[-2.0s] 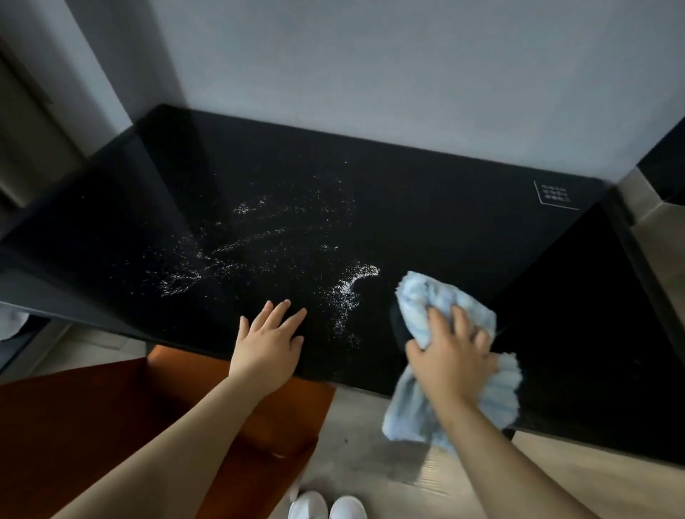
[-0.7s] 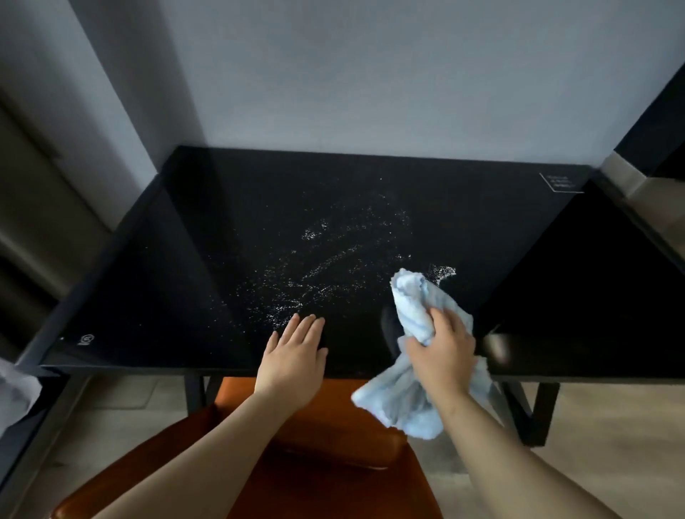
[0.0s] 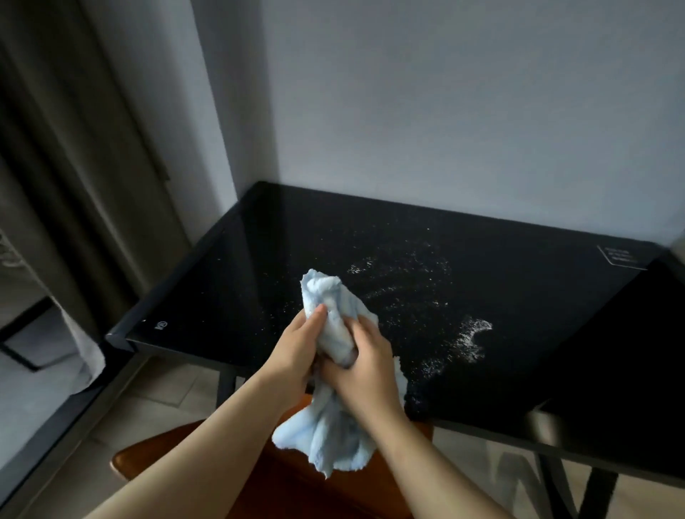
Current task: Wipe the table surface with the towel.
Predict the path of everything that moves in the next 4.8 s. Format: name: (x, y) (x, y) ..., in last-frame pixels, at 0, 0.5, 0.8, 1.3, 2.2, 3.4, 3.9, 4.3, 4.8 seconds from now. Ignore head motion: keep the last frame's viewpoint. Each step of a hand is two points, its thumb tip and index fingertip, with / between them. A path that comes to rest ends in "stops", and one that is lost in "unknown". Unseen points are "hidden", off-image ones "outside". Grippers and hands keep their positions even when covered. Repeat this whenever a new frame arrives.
light blue towel: (335, 369) (175, 348) (99, 302) (146, 310) (168, 320) (202, 291) (206, 266) (218, 245) (249, 228)
left hand: (325, 305)/(343, 313) (143, 270)/(172, 295) (98, 255)/(97, 243) (185, 308)/(190, 289) (198, 307)/(201, 298) (232, 282)/(249, 272) (235, 258)/(251, 246) (245, 237)/(255, 223) (276, 228)/(286, 211)
right hand: (316, 355)/(325, 324) (168, 331)/(201, 289) (113, 308)/(121, 280) (240, 328)/(243, 320) (293, 358)/(303, 341) (260, 285)/(270, 275) (268, 269)/(279, 261) (276, 259)/(288, 250) (297, 244)/(306, 237)

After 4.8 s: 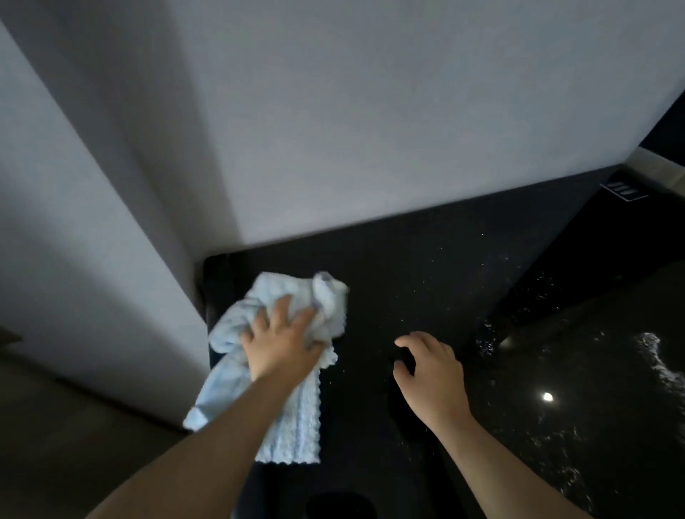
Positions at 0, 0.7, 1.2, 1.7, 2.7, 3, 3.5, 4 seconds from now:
light blue towel: (276, 362) (347, 345) (353, 375) (424, 380) (456, 305) (500, 273) (514, 236) (458, 241)
left hand: (323, 340)/(316, 302) (371, 317)/(389, 292) (379, 356)/(395, 326) (438, 342)/(423, 295) (361, 259)/(352, 232) (360, 264)/(334, 242) stops
right hand: (396, 358)/(394, 335) (428, 311)/(425, 295) (438, 334)/(436, 315) (445, 317)/(446, 287) (442, 250)/(465, 227) (482, 228)/(504, 208) (495, 200)/(511, 188) (419, 235)/(408, 225)

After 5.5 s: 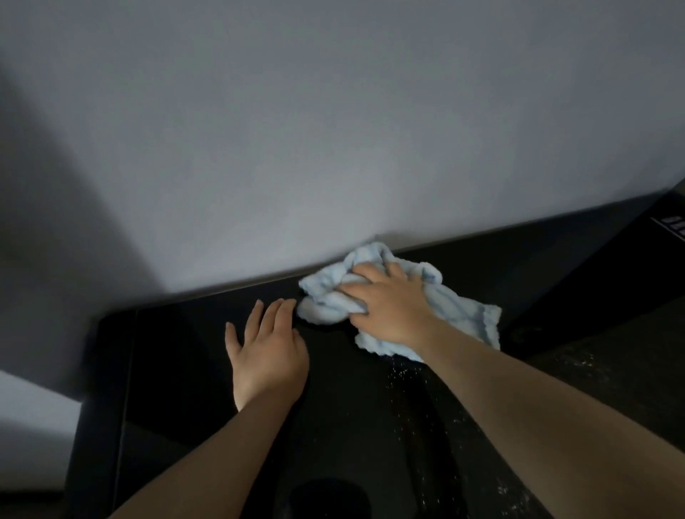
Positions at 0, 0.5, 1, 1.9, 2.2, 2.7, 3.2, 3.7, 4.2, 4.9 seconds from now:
light blue towel: (396, 302) (346, 306) (292, 432) (165, 427) outside outside hidden hidden outside outside
left hand: (288, 325)/(284, 290) (219, 353)/(223, 310) (154, 388)/(152, 346) (2, 474)/(24, 423) outside outside unknown
right hand: (352, 315)/(337, 297) (300, 295)/(295, 257) (247, 446)/(217, 434) (85, 451)/(86, 415) outside outside unknown

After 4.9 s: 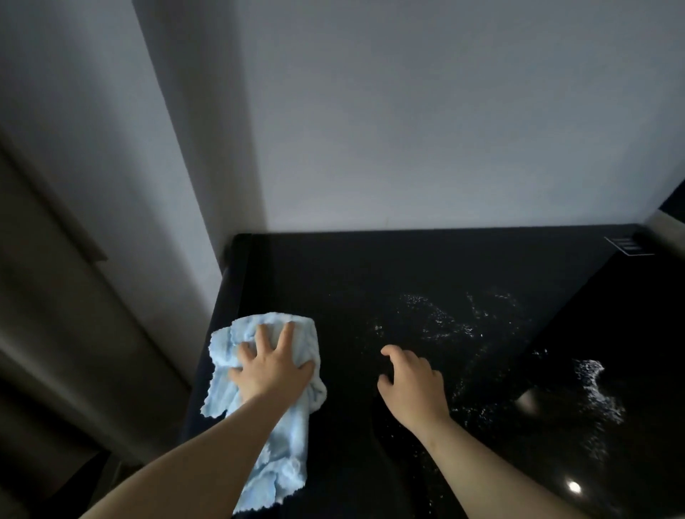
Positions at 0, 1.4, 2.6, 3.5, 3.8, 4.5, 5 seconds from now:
light blue towel: (268, 396) (322, 349) (375, 314) (458, 282) (452, 279) (503, 338) (342, 394)
left hand: (307, 356)/(290, 318) (354, 314)/(322, 288) (398, 288)/(382, 263) (487, 275)/(485, 256) (472, 265)/(469, 240) (525, 336)/(535, 312) (378, 367)/(368, 333)
right hand: (380, 367)/(380, 341) (486, 329)/(477, 315) (513, 301)/(516, 279) (532, 305)/(529, 270) (551, 299)/(560, 269) (567, 301)/(576, 279) (534, 344)/(533, 321)

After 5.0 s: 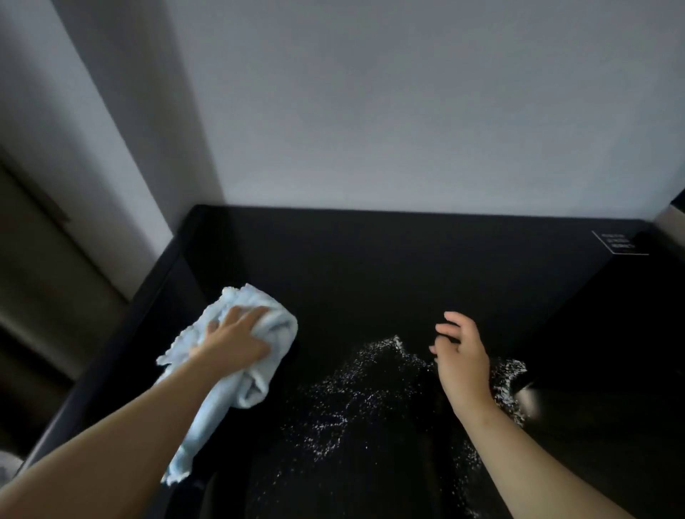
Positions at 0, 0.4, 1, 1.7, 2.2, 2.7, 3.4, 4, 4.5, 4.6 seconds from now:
light blue towel: (227, 364) (273, 419) (261, 459) (447, 481) (464, 508) (535, 502) (530, 513) (336, 451) (449, 396) (433, 399)
left hand: (269, 342)/(274, 308) (308, 387)/(315, 357) (284, 421)/(262, 386) (439, 436)/(398, 404) (471, 467)/(434, 424) (541, 454)/(502, 420) (526, 458)/(481, 430) (338, 391)/(303, 391) (477, 366)/(467, 341) (460, 357)/(446, 331)
right hand: (438, 336)/(441, 311) (405, 378)/(415, 344) (418, 419)/(424, 383) (562, 445)/(556, 406) (560, 447)/(565, 409) (596, 439)/(577, 407) (610, 431)/(624, 443) (528, 366)/(531, 378) (529, 342)/(524, 323) (528, 343)/(522, 324)

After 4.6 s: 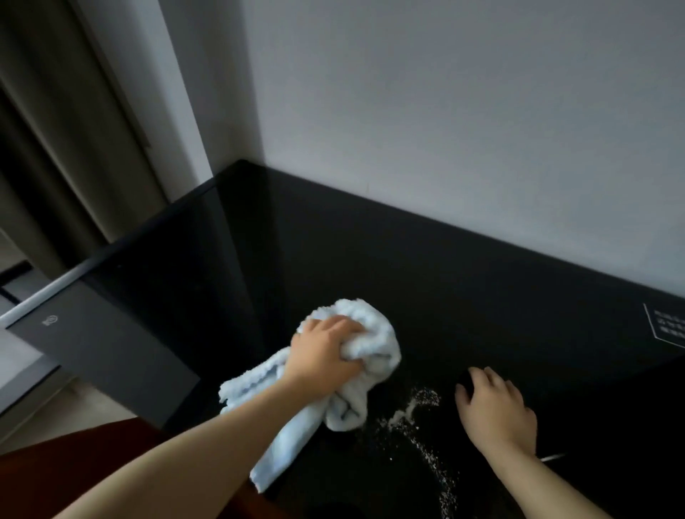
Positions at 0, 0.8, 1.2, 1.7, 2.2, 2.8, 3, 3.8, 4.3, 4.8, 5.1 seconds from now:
light blue towel: (316, 380) (286, 397) (149, 318) (274, 342) (253, 306) (169, 364) (242, 399) (129, 335) (222, 297) (223, 313) (234, 352)
left hand: (361, 355)/(365, 328) (331, 393)/(341, 360) (178, 290)/(162, 268) (315, 342)/(326, 310) (296, 296)/(286, 279) (202, 328)/(191, 319) (279, 368)/(273, 353) (168, 304)/(139, 290) (259, 278)/(271, 261) (267, 308)/(259, 287) (282, 361)/(270, 328)
right hand: (456, 379)/(468, 361) (381, 344)/(376, 348) (328, 320)/(325, 318) (350, 303)/(346, 296) (374, 321)/(372, 311) (372, 344)/(366, 332) (382, 359)/(376, 345) (329, 298)/(326, 286) (342, 278)/(340, 268) (360, 303)/(357, 293) (398, 321)/(395, 308)

